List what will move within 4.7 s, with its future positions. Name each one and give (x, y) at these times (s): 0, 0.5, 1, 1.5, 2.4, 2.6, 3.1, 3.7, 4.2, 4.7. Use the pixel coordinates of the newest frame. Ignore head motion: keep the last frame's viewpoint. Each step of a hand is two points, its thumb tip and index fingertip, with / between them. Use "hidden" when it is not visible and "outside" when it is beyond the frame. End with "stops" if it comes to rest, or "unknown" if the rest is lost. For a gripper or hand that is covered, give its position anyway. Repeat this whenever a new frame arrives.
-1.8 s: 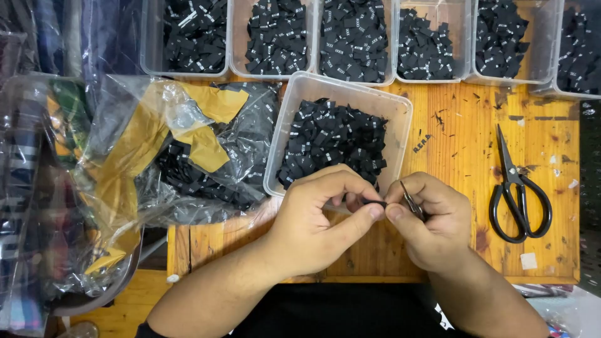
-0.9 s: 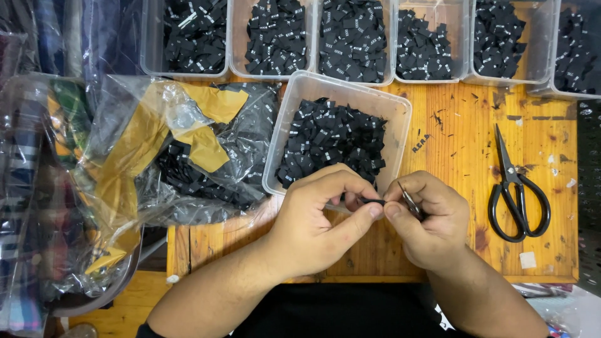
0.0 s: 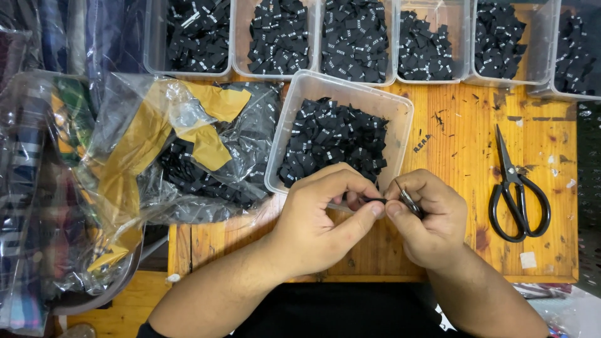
small metal thread snips: (409, 201) (410, 201) (408, 200) (406, 200) (407, 200) (406, 199) (409, 201) (406, 212) (391, 211) (390, 211)
small black fabric label: (376, 200) (376, 200) (376, 200) (375, 200) (375, 200) (376, 202) (377, 205) (351, 187) (359, 191) (360, 193)
left hand: (381, 205)/(379, 201) (380, 206)/(379, 202) (378, 207)/(379, 204) (377, 205)/(378, 203) (378, 204)/(377, 205) (378, 205)/(376, 206) (379, 210)/(376, 211) (348, 190)/(349, 188) (354, 193)/(358, 192) (357, 195)/(360, 196)
right hand: (391, 202)/(390, 200) (391, 202)/(391, 201) (390, 201)/(390, 200) (389, 201)/(390, 200) (388, 200)/(389, 199) (390, 201)/(390, 200) (389, 200)/(390, 199) (400, 224)/(388, 195) (381, 224)/(375, 194) (379, 227)/(371, 195)

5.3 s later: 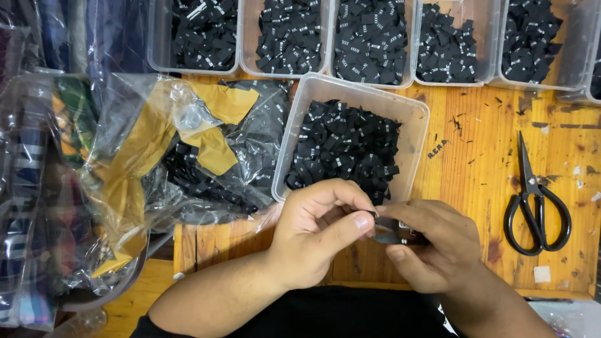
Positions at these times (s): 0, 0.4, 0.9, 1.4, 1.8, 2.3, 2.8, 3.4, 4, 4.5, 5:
small metal thread snips: (400, 231) (399, 231) (398, 230) (398, 230) (399, 231) (399, 226) (398, 224) (401, 227) (439, 214) (437, 210) (435, 211)
small black fabric label: (372, 214) (372, 214) (371, 214) (371, 214) (370, 214) (365, 208) (368, 215) (374, 220) (379, 215) (382, 206) (387, 216)
left hand: (369, 218)/(372, 216) (369, 217)/(373, 218) (368, 216)/(371, 215) (368, 216)/(371, 217) (368, 216)/(372, 217) (361, 211)/(363, 209) (363, 220)/(363, 211) (374, 225)/(373, 220) (377, 222)/(380, 212) (376, 220)/(381, 192) (382, 227)/(385, 205)
right hand: (389, 249)/(382, 209) (389, 247)/(382, 209) (388, 240)/(380, 208) (389, 243)/(380, 210) (389, 240)/(380, 212) (393, 237)/(383, 206) (393, 236)/(379, 208) (394, 239)/(379, 214) (435, 227)/(417, 194) stops

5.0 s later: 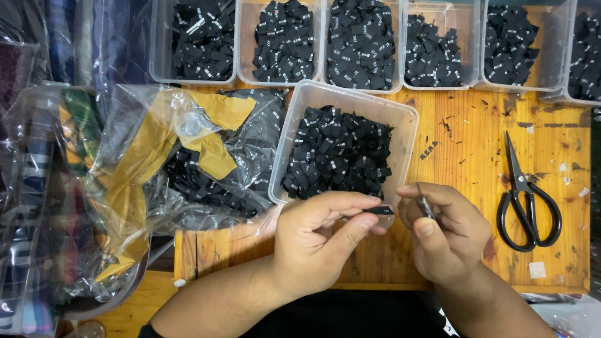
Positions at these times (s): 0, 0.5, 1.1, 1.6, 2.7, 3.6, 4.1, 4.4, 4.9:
small metal thread snips: (424, 206) (434, 216) (436, 218) (430, 220) (416, 210) (403, 213) (395, 218) (394, 219) (400, 209)
small black fabric label: (378, 210) (390, 221) (387, 215) (389, 216) (369, 208) (369, 204) (363, 205) (363, 204) (362, 200)
left hand: (373, 221)/(376, 201) (382, 224)/(388, 213) (386, 228)/(391, 206) (385, 221)/(388, 217) (362, 208)/(373, 202) (364, 205)/(370, 195) (364, 207)/(373, 195) (364, 206)/(373, 194) (356, 202)/(364, 190)
right hand: (420, 220)/(404, 191) (409, 212)/(405, 202) (409, 213)/(406, 207) (403, 215)/(399, 208) (408, 223)/(404, 194) (392, 228)/(387, 203) (382, 233)/(381, 205) (380, 234)/(377, 207) (397, 222)/(394, 194)

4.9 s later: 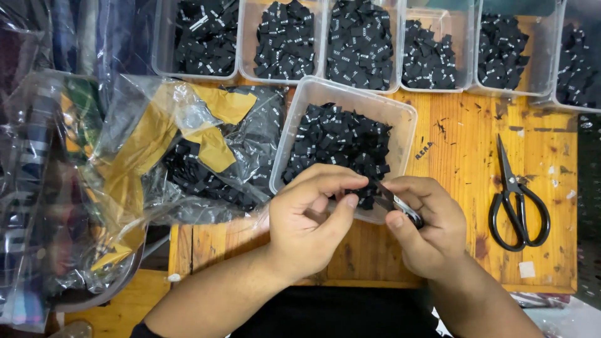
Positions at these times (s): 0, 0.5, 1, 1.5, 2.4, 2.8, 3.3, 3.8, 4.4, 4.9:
right hand: (393, 215)/(390, 188) (387, 206)/(384, 189) (381, 209)/(380, 191) (378, 210)/(376, 192) (377, 212)/(377, 193) (379, 213)/(378, 194) (379, 214)/(378, 193) (384, 215)/(381, 195) stops

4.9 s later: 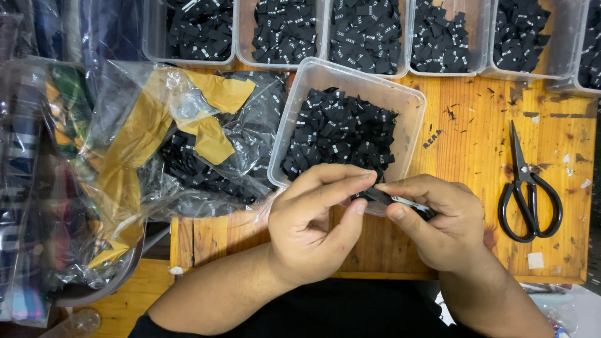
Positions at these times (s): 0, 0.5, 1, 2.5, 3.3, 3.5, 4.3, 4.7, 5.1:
small metal thread snips: (400, 201) (402, 201) (425, 185) (440, 176) (426, 185) stops
clear plastic tub of black labels: (193, 18) (193, 18) (193, 18) (193, 18) (193, 18) (193, 18) (193, 18) outside outside
clear plastic bag of labels with yellow tape: (195, 144) (195, 144) (195, 144) (189, 146) (193, 157) (193, 162) (191, 166) (191, 157) (191, 157)
left hand: (362, 198)/(369, 179) (365, 198)/(370, 178) (339, 182)/(338, 161) (236, 93)/(235, 73) (258, 107)/(240, 70) (263, 122)/(249, 89) (262, 130)/(257, 89) (243, 104)/(223, 48) (231, 78)/(201, 17)
right hand: (391, 210)/(386, 189) (390, 210)/(384, 189) (429, 199)/(420, 174) (448, 194)/(442, 165) (426, 199)/(424, 174) stops

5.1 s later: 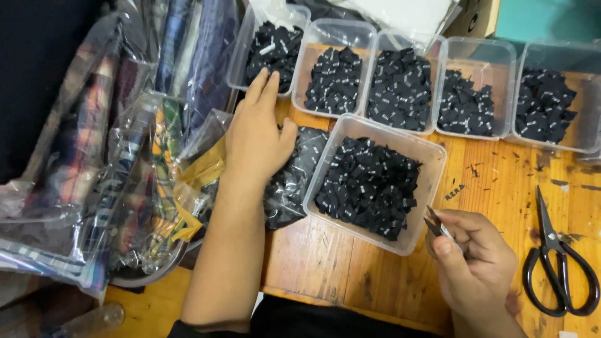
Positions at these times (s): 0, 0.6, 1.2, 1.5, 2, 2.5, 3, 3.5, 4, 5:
small metal thread snips: (440, 229) (472, 215) (510, 198) (508, 201) (508, 207) (503, 213) (482, 207) (462, 215) (458, 214) (441, 228)
small black fabric label: hidden hidden hidden hidden hidden hidden (379, 169) (394, 178) (392, 183) (415, 212)
clear plastic tub of black labels: (270, 52) (267, 66) stops
left hand: (286, 118)/(272, 74) (299, 119)/(272, 87) (374, 213)/(363, 192) (331, 229)/(326, 226) (329, 179)/(330, 177) (343, 179)/(336, 186) (369, 178)/(373, 162) (385, 187)/(384, 175) (387, 196)/(384, 175) (412, 223)/(415, 193)
right hand: (437, 238)/(441, 215) (488, 216)/(487, 191) (489, 207)/(498, 187) (488, 208)/(495, 190) (487, 214)/(494, 196) (482, 219)/(489, 200) (462, 214)/(471, 193) (441, 214)/(445, 199) (439, 212)/(441, 196) (413, 226)/(414, 220)

